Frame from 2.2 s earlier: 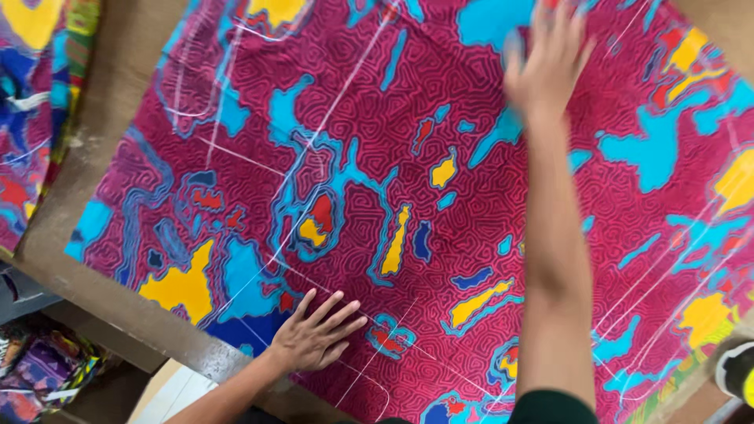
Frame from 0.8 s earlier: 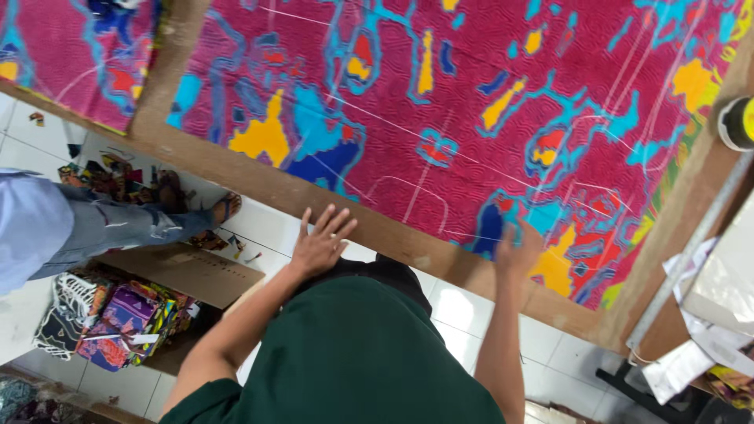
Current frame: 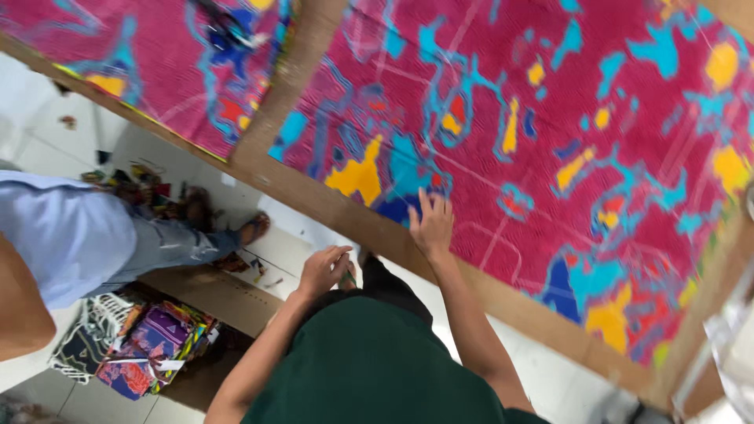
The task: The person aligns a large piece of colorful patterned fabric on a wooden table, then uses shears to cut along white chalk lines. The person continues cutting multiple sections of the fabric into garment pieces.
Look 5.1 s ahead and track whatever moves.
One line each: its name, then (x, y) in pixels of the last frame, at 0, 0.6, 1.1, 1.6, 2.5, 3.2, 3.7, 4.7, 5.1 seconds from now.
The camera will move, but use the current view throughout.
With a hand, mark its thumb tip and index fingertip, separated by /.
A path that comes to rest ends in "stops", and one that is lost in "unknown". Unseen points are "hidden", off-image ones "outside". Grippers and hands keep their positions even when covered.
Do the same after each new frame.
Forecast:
black tailor's shears: (224, 24) (224, 24) outside (332, 116) (361, 281) (348, 246) (365, 227) (390, 186) (403, 165)
large magenta patterned fabric with chalk lines: (530, 135) (530, 135) (530, 135) (530, 135) (530, 135) (498, 185) (511, 165) (537, 172) (537, 172)
left hand: (347, 254)/(350, 247) (250, 22)/(240, 30) outside (330, 79)/(329, 91) (354, 204)/(359, 217) (355, 183)/(343, 193) (359, 181)/(346, 190) (379, 136)/(395, 109) (380, 134)/(396, 109)
right hand: (405, 212)/(414, 191) (369, 201)/(371, 192) (341, 173)/(346, 170) (337, 158)/(340, 154) (351, 270)/(340, 282) (332, 225)/(325, 243) (352, 199)/(343, 218) (384, 151)/(374, 172) (398, 126)/(388, 147)

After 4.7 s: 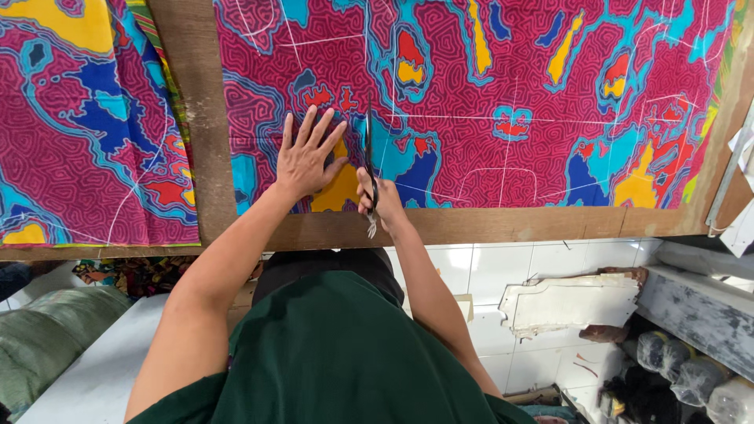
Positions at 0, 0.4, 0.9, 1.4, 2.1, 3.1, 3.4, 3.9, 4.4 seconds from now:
black tailor's shears: (369, 167) (368, 133) (367, 88) (366, 38) outside outside outside outside outside
left hand: (346, 160)/(345, 121) (344, 156)/(345, 119) (344, 149)/(343, 111) (343, 147)/(343, 110) (339, 141)/(339, 104) (336, 128)/(339, 91) (336, 127)/(339, 88) (340, 123)/(342, 84) (342, 123)/(344, 84)
right hand: (362, 175)/(362, 197) (361, 139)/(361, 164) (358, 94)/(360, 124) (358, 44)/(358, 81) outside/(353, 10) outside outside outside outside

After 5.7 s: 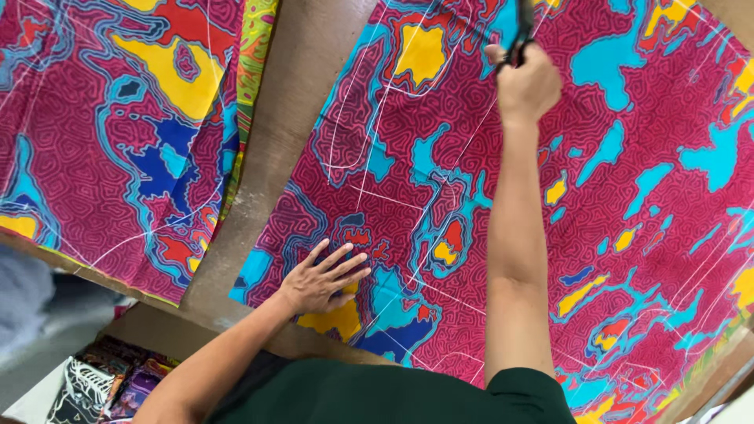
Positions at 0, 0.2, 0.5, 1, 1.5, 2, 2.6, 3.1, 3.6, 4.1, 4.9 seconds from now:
black tailor's shears: (522, 33) (466, 35) (451, 80) (523, 282) (452, 346) (371, 408) (354, 380) (359, 378) (379, 357) (391, 351) (419, 327)
large magenta patterned fabric with chalk lines: (542, 188) (542, 188) (542, 188) (542, 188) (553, 339) (522, 357) (501, 358) (509, 353) (518, 343) (528, 333) (539, 309)
long magenta patterned fabric panel: hidden (355, 174) (342, 190) (323, 211) stops
left hand: (353, 295)/(370, 267) (349, 298)/(365, 269) (335, 322)/(352, 292) (373, 347)/(374, 321) (390, 340)/(383, 325) (384, 336)/(371, 338) (375, 340)/(369, 340) stops
right hand: (486, 46)/(512, 66) (445, 57)/(476, 58) (431, 82)/(458, 82) (499, 281)/(494, 288) (432, 361)/(425, 357) outside (337, 397)/(326, 406) (345, 395)/(333, 405) (363, 377)/(349, 387) (379, 363)/(369, 375) (409, 339)/(397, 352)

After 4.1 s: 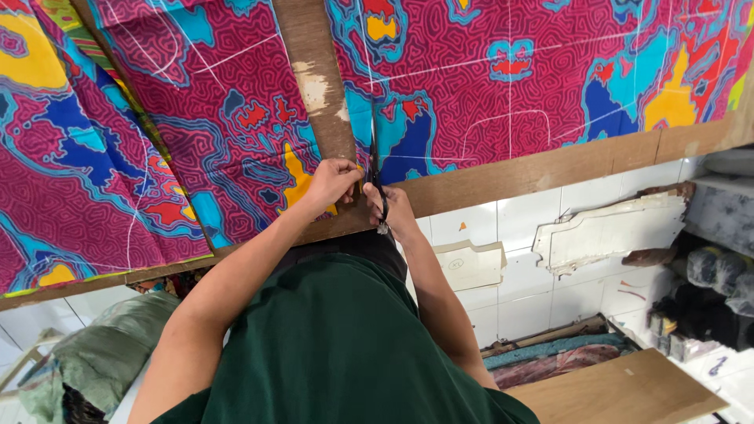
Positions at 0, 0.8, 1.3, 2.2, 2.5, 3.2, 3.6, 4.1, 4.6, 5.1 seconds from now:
black tailor's shears: (375, 167) (379, 122) (381, 94) (378, 49) (382, 34) outside outside (405, 143) (427, 204) (463, 214)
large magenta patterned fabric with chalk lines: (518, 59) (517, 22) outside stops
narrow patterned fabric scrap: hidden (363, 125) (364, 101) (356, 78) (356, 72) (356, 73) (353, 67) (335, 97) (195, 267) hidden
left hand: (361, 172)/(361, 178) (358, 172)/(357, 179) (359, 175)/(359, 182) (358, 174)/(359, 184) (357, 173)/(358, 183) (358, 170)/(358, 182) (360, 167)/(359, 178) (321, 182)/(322, 182) (211, 284)/(205, 284) (361, 237)/(362, 229)
right hand: (368, 184)/(372, 203) (373, 138)/(379, 163) (378, 112)/(383, 141) (379, 69)/(388, 98) (385, 53)/(398, 83) (398, 16)/(423, 28) (403, 14)/(433, 18) (406, 170)/(423, 179) (414, 230)/(426, 245) (448, 243)/(464, 254)

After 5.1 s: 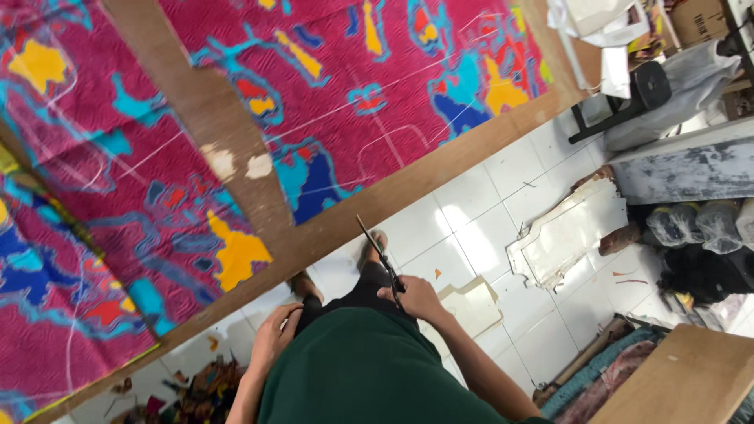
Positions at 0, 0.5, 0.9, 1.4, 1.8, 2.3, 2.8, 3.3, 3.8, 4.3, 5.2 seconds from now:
black tailor's shears: (384, 260) (487, 210) (528, 169) (556, 147) (553, 110) (544, 149) (520, 167) (505, 157) (504, 153) (494, 140) (474, 109)
left hand: (297, 313)/(298, 306) (416, 209)/(415, 204) (462, 132)/(460, 115) (474, 91)/(469, 66) (469, 108)/(465, 83) (473, 107)/(471, 81) (486, 129)/(482, 124) (484, 122)/(478, 115) (473, 113)/(468, 91) (472, 114)/(466, 90) (466, 112)/(459, 88)
right hand: (378, 292)/(400, 298) (480, 235)/(491, 248) (519, 191)/(526, 207) (551, 163)/(557, 177) (553, 128)/(561, 140) (547, 162)/(549, 177) (531, 178)/(533, 193) (515, 167)/(515, 181) (514, 166)/(519, 179) (502, 151)/(508, 166) (479, 121)/(486, 136)

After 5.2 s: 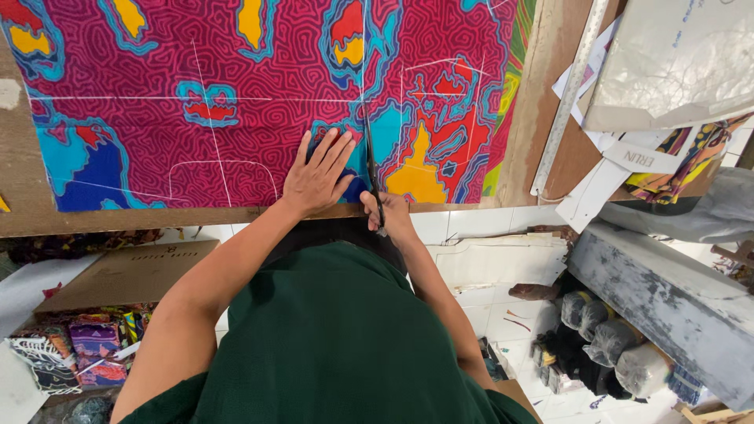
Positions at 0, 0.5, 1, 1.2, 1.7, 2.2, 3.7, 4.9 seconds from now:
black tailor's shears: (371, 171) (364, 153) (362, 125) (357, 110) (358, 82) (359, 53) outside outside
large magenta patterned fabric with chalk lines: (230, 71) (230, 71) (230, 71) (230, 71) (230, 71) (230, 71) (230, 17) (226, 6)
left hand: (349, 177)/(350, 142) (348, 172)/(346, 134) (328, 116)/(335, 91) outside outside outside outside outside
right hand: (364, 195)/(370, 213) (356, 177)/(361, 197) (352, 152)/(356, 172) (349, 139)/(353, 162) (346, 102)/(348, 128) (342, 69)/(346, 99) outside/(319, 28) outside

